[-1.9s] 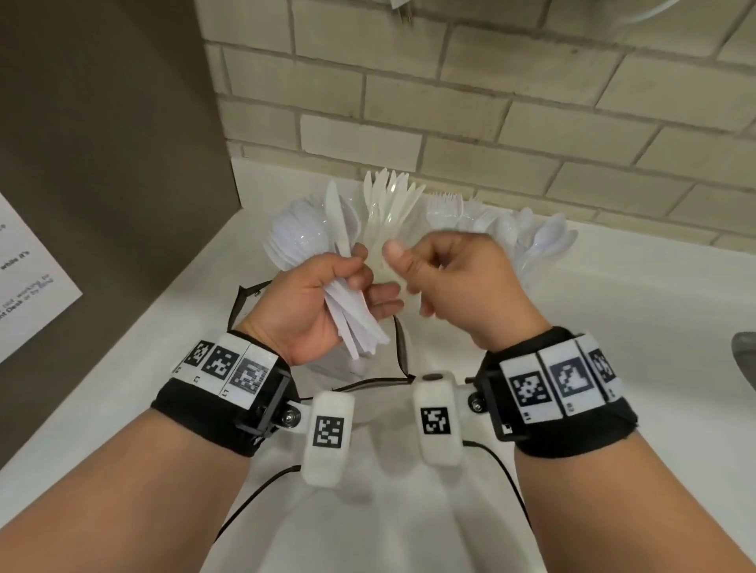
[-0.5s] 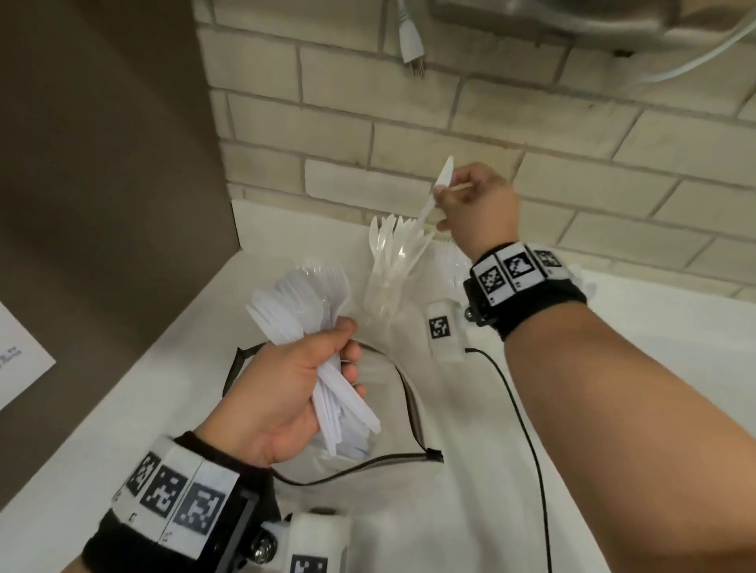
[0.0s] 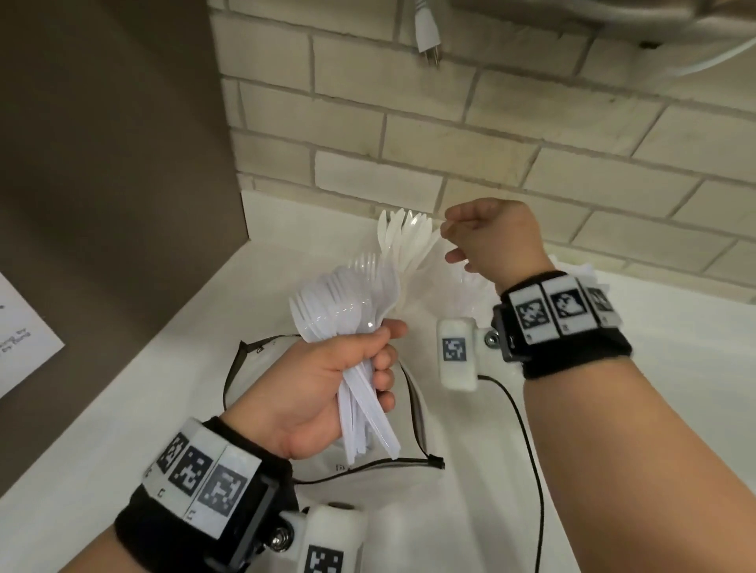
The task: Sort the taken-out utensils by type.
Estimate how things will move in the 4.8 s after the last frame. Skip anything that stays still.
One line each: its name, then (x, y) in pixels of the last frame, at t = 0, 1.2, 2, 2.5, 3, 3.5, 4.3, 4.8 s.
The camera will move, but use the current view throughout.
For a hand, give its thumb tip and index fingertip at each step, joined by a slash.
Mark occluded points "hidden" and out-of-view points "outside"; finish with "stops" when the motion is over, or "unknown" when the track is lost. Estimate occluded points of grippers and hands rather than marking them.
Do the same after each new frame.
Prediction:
bunch of white plastic cutlery, mostly spoons: (352, 352) (385, 387) (387, 380) (381, 367) (389, 378) (379, 378) (370, 361) (389, 364)
bunch of white plastic forks: hidden (479, 340) (450, 382) (445, 346) (445, 347) (454, 374) (459, 382) (452, 390)
left hand: (395, 336)/(409, 329) (436, 374)/(462, 355) (446, 379)/(443, 384) (414, 340)/(441, 360) (429, 354)/(454, 383) (439, 374)/(429, 364) (416, 331)/(428, 348) (431, 361)/(442, 372)
right hand: (449, 222)/(446, 217) (434, 310)/(439, 316) (398, 332)/(407, 333) (453, 310)/(447, 304) (435, 298)/(440, 302) (399, 334)/(437, 308) (408, 324)/(433, 302) (420, 318)/(420, 332)

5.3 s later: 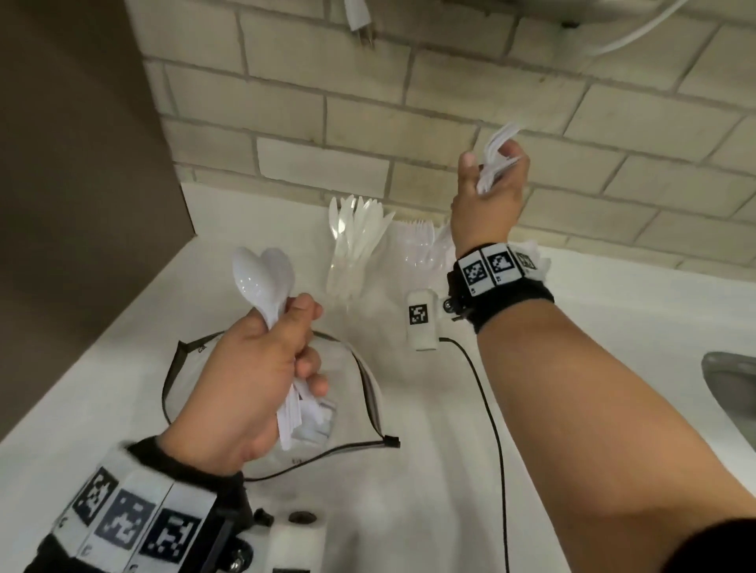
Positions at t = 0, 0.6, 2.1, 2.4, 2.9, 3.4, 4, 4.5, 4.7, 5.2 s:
bunch of white plastic cutlery, mostly spoons: (279, 337) (281, 331) (406, 354) (526, 264) (503, 268) hidden hidden hidden hidden hidden
bunch of white plastic forks: (487, 177) (430, 230) hidden hidden hidden hidden hidden hidden hidden hidden
clear zip bag with black trim: (301, 408) (301, 408) (301, 408) (301, 408) (352, 426) (341, 438) (330, 442) (327, 443) (324, 443) (335, 442)
bunch of mixed white plastic cutlery: hidden hidden hidden (339, 423) (339, 423) (339, 423) (327, 429) (326, 430) (335, 431) (351, 413)
left hand: (312, 292)/(323, 307) (312, 292)/(326, 309) (419, 367)/(409, 383) (309, 444)/(300, 368) (335, 501)/(327, 363) (337, 436)/(324, 375) (307, 489)/(311, 359) (315, 489)/(313, 355) (308, 486)/(308, 366) (303, 417)/(316, 362)
right hand: (468, 152)/(492, 145) (428, 208)/(460, 174) (405, 300)/(410, 307) (573, 203)/(585, 215) (509, 245)/(526, 241) (366, 338)/(345, 337) (333, 464)/(347, 402) (339, 461)/(351, 426) (338, 472)/(356, 432) (328, 456)/(344, 424)

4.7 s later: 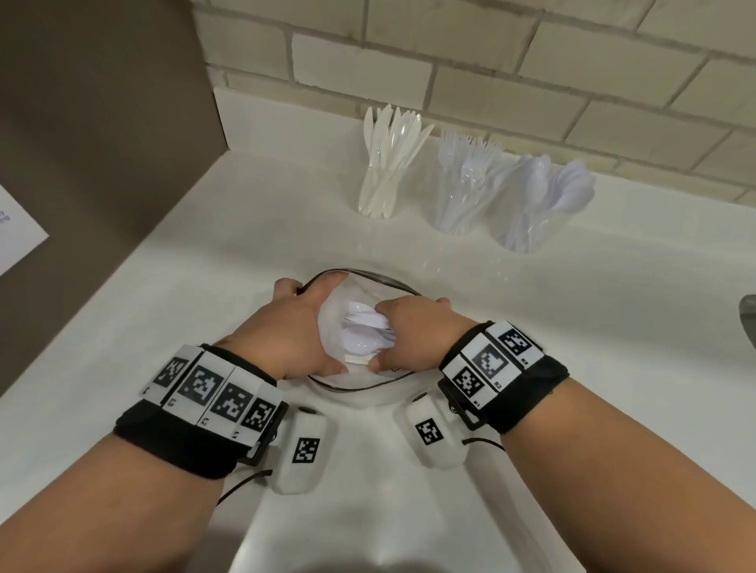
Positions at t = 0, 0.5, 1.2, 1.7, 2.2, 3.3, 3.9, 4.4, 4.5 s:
clear zip bag with black trim: (358, 336) (370, 332) (361, 338) (360, 336) (366, 341) (375, 356) stops
bunch of mixed white plastic cutlery: (366, 331) (383, 313) (379, 309) (381, 310) (387, 318) (505, 150) (444, 149) (389, 209) (378, 227)
left hand: (342, 373)/(343, 270) (339, 312)/(351, 265) (306, 286)/(330, 270) (314, 285)/(333, 265) (325, 281)/(348, 268) (354, 208)/(374, 215) (372, 217)/(420, 221) (369, 90)/(378, 74) (370, 51)/(386, 30)
right hand: (369, 365)/(386, 333) (362, 347)/(376, 324) (386, 338)/(371, 295) (376, 337)/(380, 320) (381, 352)/(391, 329) (450, 135)/(464, 117) (372, 175)/(385, 159) (354, 271)/(352, 236) (350, 295)/(346, 258)

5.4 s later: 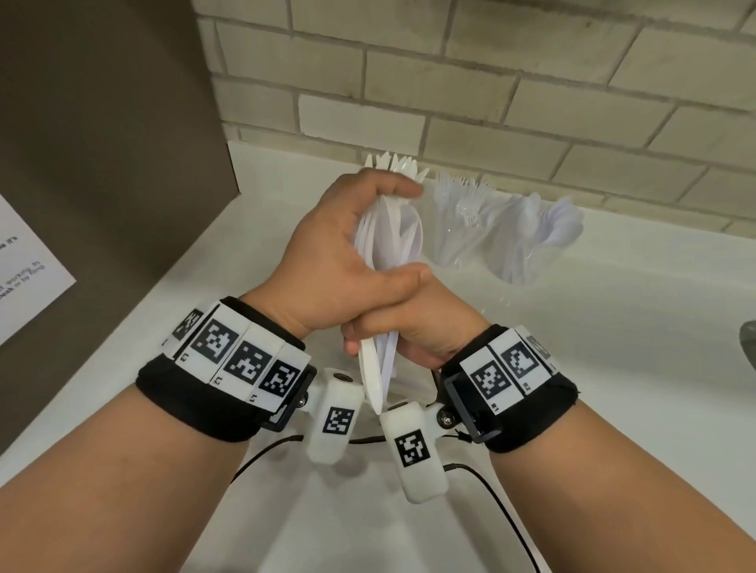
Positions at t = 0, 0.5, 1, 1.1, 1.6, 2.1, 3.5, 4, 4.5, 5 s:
bunch of mixed white plastic cutlery: (383, 278) (358, 248) (352, 236) (354, 234) (335, 245) (342, 263) (350, 284) (349, 280) (354, 282) (342, 275)
bunch of white plastic knives: hidden hidden hidden hidden hidden hidden (400, 226) (406, 233) (415, 241) (399, 252)
left hand: (421, 268)/(417, 195) (379, 213)/(315, 124) (389, 240)/(398, 250) (392, 233)/(393, 247) (378, 235)/(364, 248) (370, 282)/(379, 246) (370, 253)/(392, 255) (386, 268)/(392, 252) (360, 242)/(392, 242) (364, 257)/(384, 259)
right hand: (348, 342)/(354, 327) (350, 336)/(345, 305) (339, 335)/(334, 313) (335, 324)/(338, 312) (321, 318)/(331, 316) (336, 239)/(357, 249) (354, 219)/(374, 209) (349, 214)/(370, 215) (362, 228)/(376, 226) (379, 227)/(376, 241)

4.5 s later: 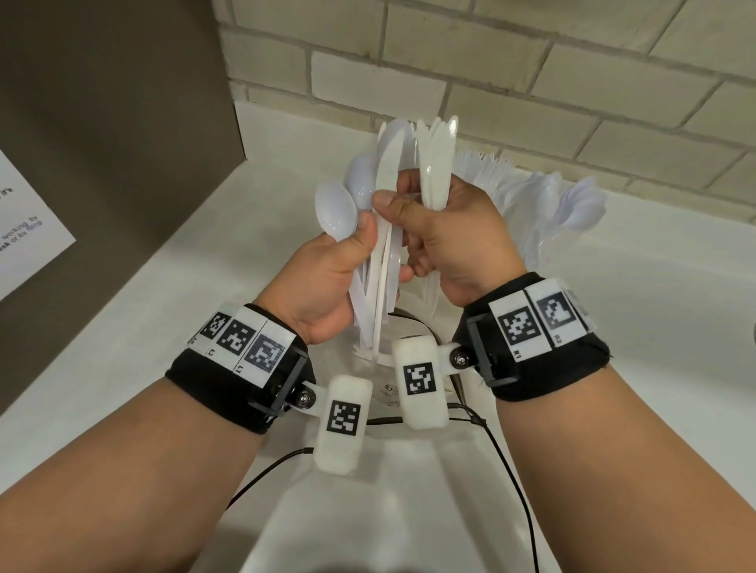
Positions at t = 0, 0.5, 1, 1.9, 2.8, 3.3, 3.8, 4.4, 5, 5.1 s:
bunch of mixed white plastic cutlery: (366, 254) (354, 246) (336, 244) (353, 240) (288, 225) (278, 224) (297, 230) (348, 219) (342, 235) (343, 236)
bunch of white plastic knives: (433, 213) (415, 225) (508, 111) (460, 138) (453, 46) (402, 113) (389, 162) hidden hidden hidden
small bunch of white plastic forks: hidden hidden hidden hidden hidden hidden hidden hidden (415, 184) (433, 174)
left hand: (375, 212)/(408, 213) (377, 228)/(399, 231) (359, 220)/(369, 221) (383, 223)/(400, 228) (310, 199)/(318, 201) (298, 205)/(306, 205) (318, 211)/(329, 211) (371, 210)/(393, 207) (377, 228)/(400, 219) (374, 227)/(394, 218)
right hand: (379, 196)/(394, 194) (396, 196)/(391, 212) (516, 60)/(508, 70) (428, 107)/(460, 79) (449, 23)/(455, 8) (392, 95)/(393, 88) (388, 120)/(404, 104) (353, 188)/(372, 214) (419, 160)/(403, 171) (438, 147)/(422, 156)

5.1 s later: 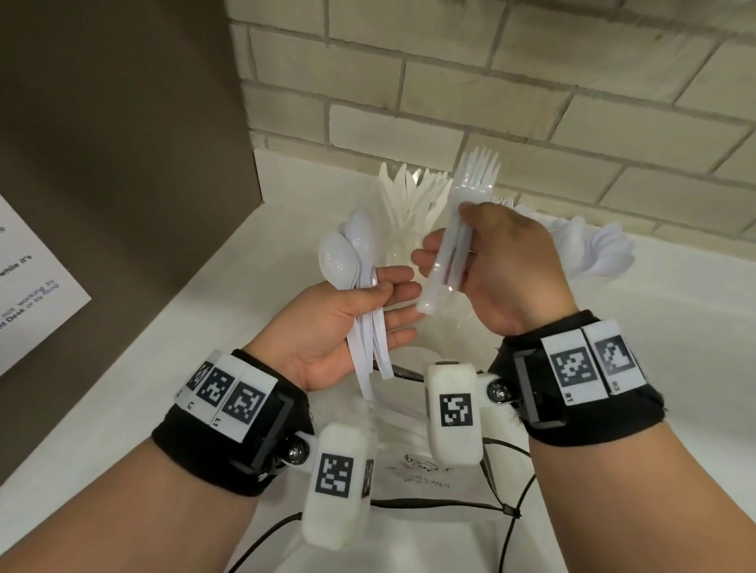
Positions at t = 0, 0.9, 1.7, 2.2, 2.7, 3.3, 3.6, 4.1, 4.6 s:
bunch of mixed white plastic cutlery: (361, 298) (384, 301) (368, 293) (372, 295) (387, 288) (413, 296) (408, 303) (429, 291) (626, 221)
small bunch of white plastic forks: (456, 234) (456, 252) (544, 160) hidden hidden hidden hidden hidden hidden
left hand: (394, 288)/(415, 279) (409, 281)/(428, 281) (391, 276)/(414, 276) (393, 279)/(416, 281) (415, 283)/(425, 289) (436, 305)/(411, 284) (441, 300)/(433, 312) (432, 311)/(423, 321) (391, 415)/(394, 397)
right hand: (461, 207)/(444, 216) (419, 247)/(421, 255) (535, 149)/(526, 146) (500, 196)/(497, 171) (415, 205)/(410, 217) (415, 236)/(404, 235) (437, 233)/(407, 251) (459, 239)/(452, 234) (687, 179)/(691, 171)

